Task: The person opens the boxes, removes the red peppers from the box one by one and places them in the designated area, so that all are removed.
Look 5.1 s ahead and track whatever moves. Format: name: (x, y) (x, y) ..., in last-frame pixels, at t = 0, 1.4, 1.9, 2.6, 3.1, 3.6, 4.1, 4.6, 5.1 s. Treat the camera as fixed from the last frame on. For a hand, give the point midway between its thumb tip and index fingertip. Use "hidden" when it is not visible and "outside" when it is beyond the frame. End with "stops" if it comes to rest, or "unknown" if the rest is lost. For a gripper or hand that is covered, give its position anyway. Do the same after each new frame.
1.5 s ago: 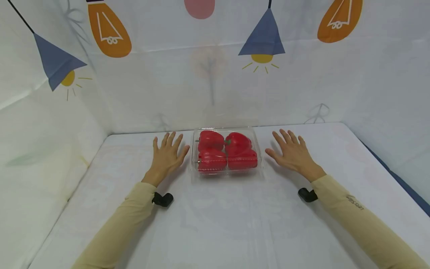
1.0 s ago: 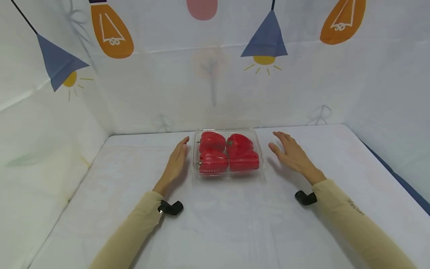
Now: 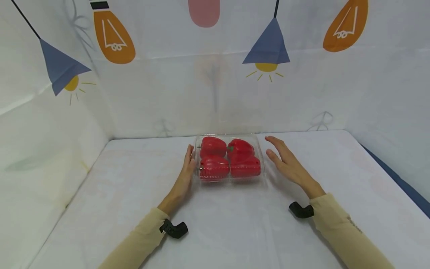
left hand: (192, 153) (201, 167) (202, 167) unknown
right hand: (268, 146) (244, 171) (246, 169) (244, 171) (246, 172) (250, 171) stops

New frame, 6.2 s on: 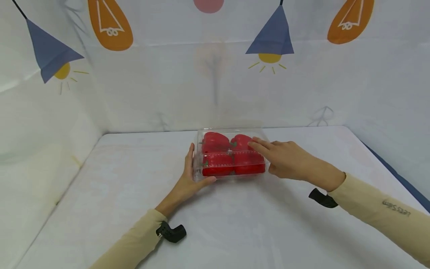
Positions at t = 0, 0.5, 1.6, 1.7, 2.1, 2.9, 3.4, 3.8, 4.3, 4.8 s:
clear plastic box lid: (232, 145) (234, 130) (229, 104) stops
left hand: (202, 161) (204, 162) (205, 162) (205, 162) (201, 159) (194, 156) (196, 157) stops
right hand: (262, 156) (267, 134) (264, 103) (262, 108) (259, 117) (264, 141) (255, 159) (253, 164) (253, 162) (255, 161)

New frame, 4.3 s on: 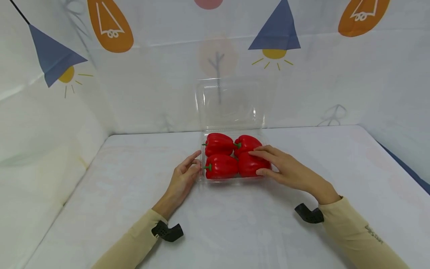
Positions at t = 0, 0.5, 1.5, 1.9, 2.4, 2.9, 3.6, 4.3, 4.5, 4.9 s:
red bell pepper: (255, 164) (255, 164) (261, 157) (264, 151) (268, 147) (270, 143) (279, 136) (284, 136) (285, 137) (282, 139)
right hand: (256, 165) (258, 163) (265, 155) (269, 152) (273, 149) (276, 145) (286, 134) (294, 133) stops

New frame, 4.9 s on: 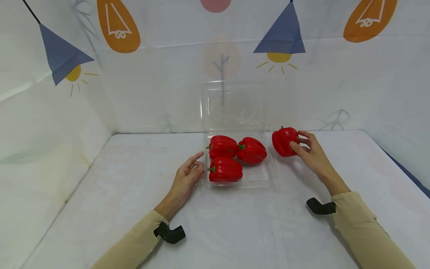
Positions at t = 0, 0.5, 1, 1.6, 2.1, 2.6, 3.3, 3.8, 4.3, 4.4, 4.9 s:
right hand: (299, 138) (298, 138) (302, 138) (305, 138) (305, 139) (306, 138) (312, 137) (301, 138) (289, 142) (287, 142) (277, 148)

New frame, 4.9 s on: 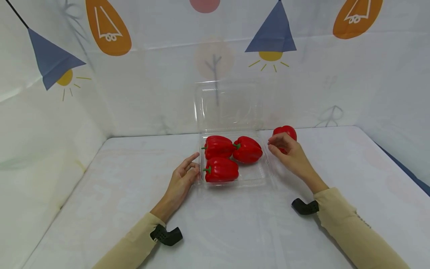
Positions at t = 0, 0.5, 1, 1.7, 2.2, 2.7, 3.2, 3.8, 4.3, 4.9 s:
red bell pepper: (248, 149) (248, 149) (248, 149) (247, 152) (248, 152) (250, 151) (253, 150) (256, 148) (260, 145) (267, 140)
right hand: (272, 146) (259, 151) (253, 151) (252, 153) (253, 152) (254, 150) (256, 148) (260, 146) (265, 143) (275, 137)

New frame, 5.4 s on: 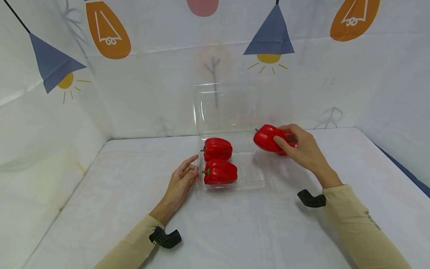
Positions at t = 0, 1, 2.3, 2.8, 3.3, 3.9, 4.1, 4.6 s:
red bell pepper: (271, 138) (283, 132) (303, 127) (308, 129) (310, 132) (308, 137) stops
right hand: (280, 135) (296, 130) (320, 125) (324, 127) (325, 130) (324, 135) stops

